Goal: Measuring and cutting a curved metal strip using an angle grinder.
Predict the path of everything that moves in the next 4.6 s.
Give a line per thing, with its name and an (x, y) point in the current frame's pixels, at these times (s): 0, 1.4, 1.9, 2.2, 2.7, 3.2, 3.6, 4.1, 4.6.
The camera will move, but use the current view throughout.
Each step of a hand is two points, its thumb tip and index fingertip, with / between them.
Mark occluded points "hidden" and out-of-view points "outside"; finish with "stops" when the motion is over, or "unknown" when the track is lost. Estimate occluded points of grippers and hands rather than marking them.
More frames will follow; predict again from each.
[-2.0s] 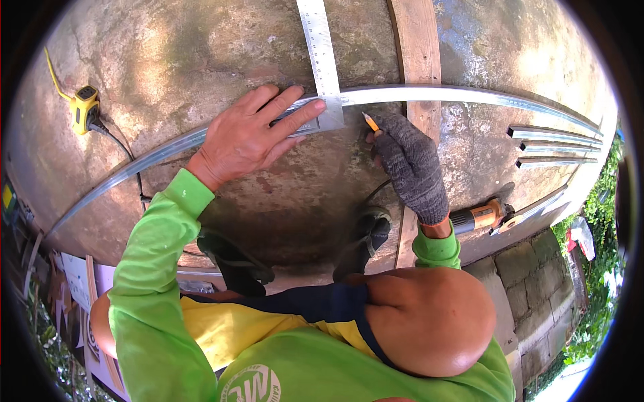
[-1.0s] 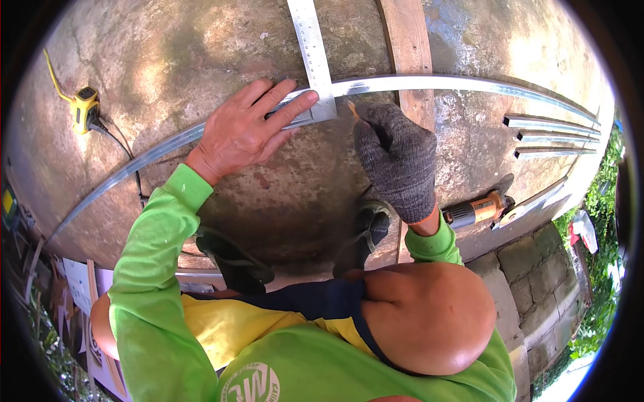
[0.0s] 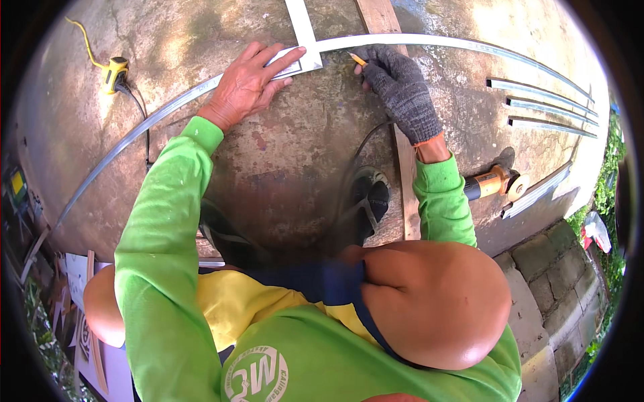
orange pencil: (358, 60) (369, 43) (328, 61) (330, 62) (332, 70) (332, 70) (354, 69) (341, 72) (345, 71)
long curved metal strip: (267, 60) (281, 47) (279, 50) (281, 50) (278, 58) (278, 58) (280, 56) stops
left hand: (285, 79)/(302, 46) (276, 68)/(277, 45) (280, 75)/(287, 39) (278, 84)/(293, 35) (276, 86)/(303, 56) stops
right hand: (363, 66)/(358, 58) (340, 43)/(349, 38) (313, 63)/(308, 69) (314, 63)/(309, 69) (316, 65)/(310, 76) (317, 65)/(311, 75) (347, 71)/(346, 70) (327, 71)/(325, 71) (334, 70)/(331, 68)

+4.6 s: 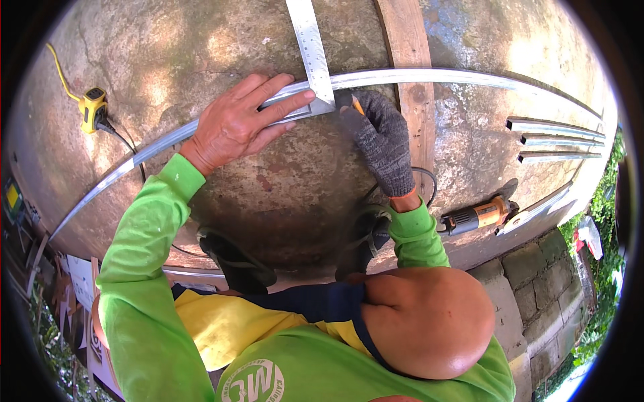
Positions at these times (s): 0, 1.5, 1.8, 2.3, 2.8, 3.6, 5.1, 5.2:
steel try square: (316, 64) (316, 64) (315, 64) (312, 63) (274, 140) (324, 192) (322, 197) (322, 197)
orange pencil: (358, 107) (339, 96) (338, 100) (339, 173) (323, 213) (335, 223) stops
long curved metal strip: (287, 91) (285, 91) (286, 92) (272, 88) (226, 119) (253, 78) (169, 122) (178, 115)
left hand: (283, 124)/(312, 95) (283, 121)/(312, 92) (284, 122)/(313, 91) (279, 113)/(305, 85) (194, 159)/(213, 140) (254, 202)/(271, 191) (244, 97)/(228, 92) (268, 90)/(251, 84)
right hand: (347, 111)/(344, 105) (350, 109)/(349, 94) (345, 107)/(341, 91) (345, 173)/(337, 157) (326, 191)/(320, 178) (412, 60)/(405, 45) (422, 114)/(438, 102) (427, 118)/(442, 108)

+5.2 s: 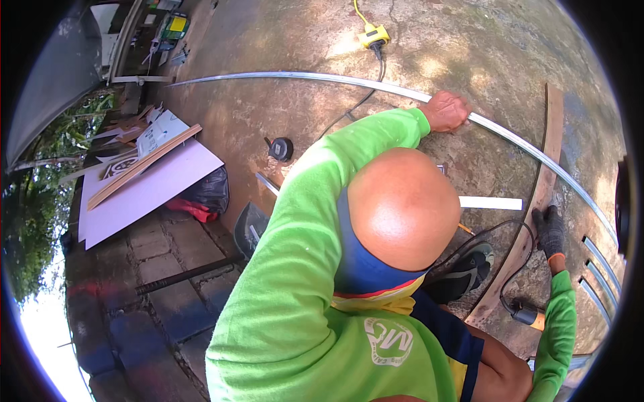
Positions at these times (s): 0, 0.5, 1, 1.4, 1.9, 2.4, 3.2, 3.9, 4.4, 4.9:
long curved metal strip: (411, 93) (470, 113) (471, 118) (460, 121) (538, 164) stops
orange and black angle grinder: (533, 319) (533, 319) (533, 319) (533, 319) (533, 312) (540, 313) (540, 312) (540, 311) (550, 307) hidden
left hand: (469, 125)/(463, 114) (484, 127)/(480, 116) (474, 124)/(474, 112) (444, 101)/(450, 93) (511, 185)/(514, 176) (547, 274)/(538, 272) unknown
right hand: (535, 211)/(545, 213) (520, 204)/(537, 206) (529, 204)/(538, 210) (571, 268)/(565, 270) (530, 307)/(524, 310) (541, 314)/(538, 304) (540, 326)/(543, 297) (541, 317)/(543, 296) (550, 313)/(552, 293) unknown

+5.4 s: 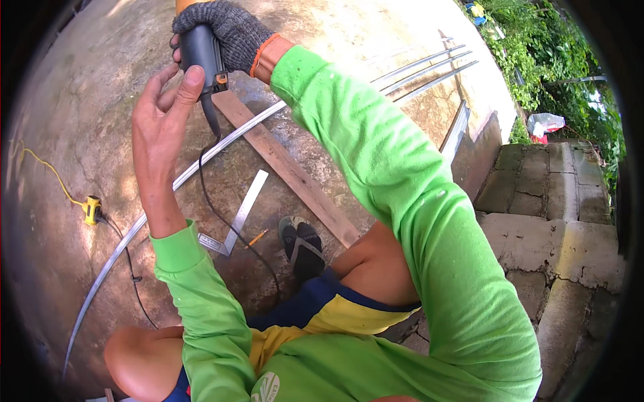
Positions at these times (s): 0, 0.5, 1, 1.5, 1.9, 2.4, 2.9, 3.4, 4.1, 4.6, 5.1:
long curved metal strip: (141, 222) (141, 222) (207, 152) (221, 145) (185, 175) hidden hidden hidden hidden hidden hidden
orange and black angle grinder: (199, 35) (213, 62) (186, 80) (202, 82) (159, 117) (174, 109) (157, 119) (159, 122) (159, 121) (160, 119) (165, 115)
left hand: (209, 75)/(178, 71) (226, 90)/(223, 92) (195, 102)/(193, 106) (213, 104)/(208, 108) (174, 135)/(169, 141) (185, 127)/(186, 135) (172, 136)/(170, 148) (174, 136)/(172, 151) (175, 135)/(173, 150) (177, 134)/(175, 148) (181, 129)/(178, 142)
right hand: (176, 24)/(176, 30) (192, 95)/(183, 79) (245, 114)/(244, 110) (261, 108)/(258, 105) (213, 133)/(212, 128) unknown

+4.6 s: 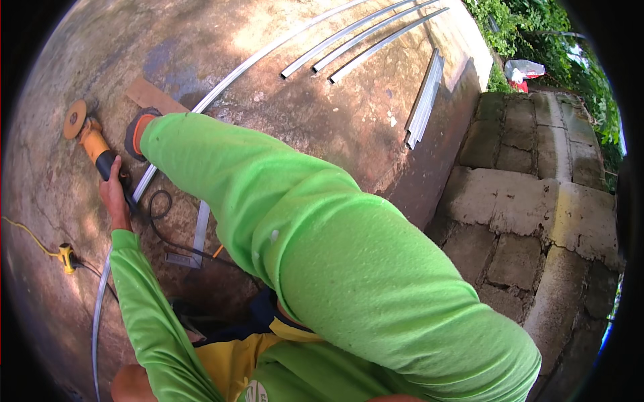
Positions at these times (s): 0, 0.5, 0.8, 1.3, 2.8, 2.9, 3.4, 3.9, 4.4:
long curved metal strip: hidden hidden hidden hidden (109, 252) (105, 255) (119, 231) stops
orange and black angle grinder: (97, 149) (99, 143) (77, 168) hidden (98, 144) (93, 145) (91, 154) (117, 109) (125, 111)
left hand: (117, 158)/(121, 170) (119, 151)/(123, 163) (96, 177)/(100, 187) (112, 166)/(117, 182) (123, 152)/(126, 164) (126, 150)/(128, 163) (114, 158)/(119, 161) (151, 134)/(141, 131) (115, 129)/(139, 112)

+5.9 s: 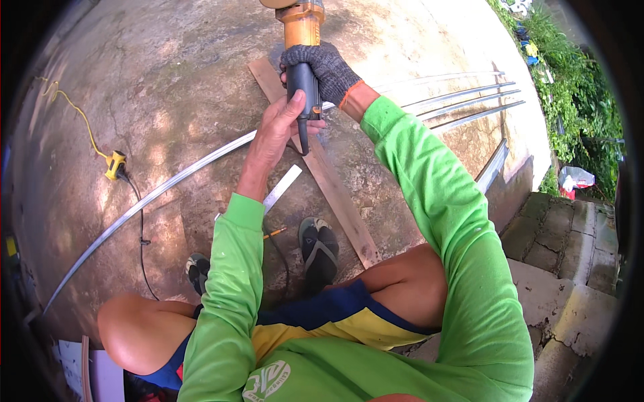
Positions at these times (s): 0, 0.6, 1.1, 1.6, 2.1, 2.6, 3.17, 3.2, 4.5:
orange and black angle grinder: (302, 50) (382, 88) (443, 185) (354, 143) (349, 145) stops
left hand: (296, 93)/(310, 100) (370, 156)/(367, 149) (251, 135)/(242, 123) (255, 140)/(250, 132) stops
right hand: (282, 56)/(286, 56) (373, 93)/(364, 83) (428, 193)/(431, 179) (344, 158)/(352, 157) (339, 159)/(348, 150) stops

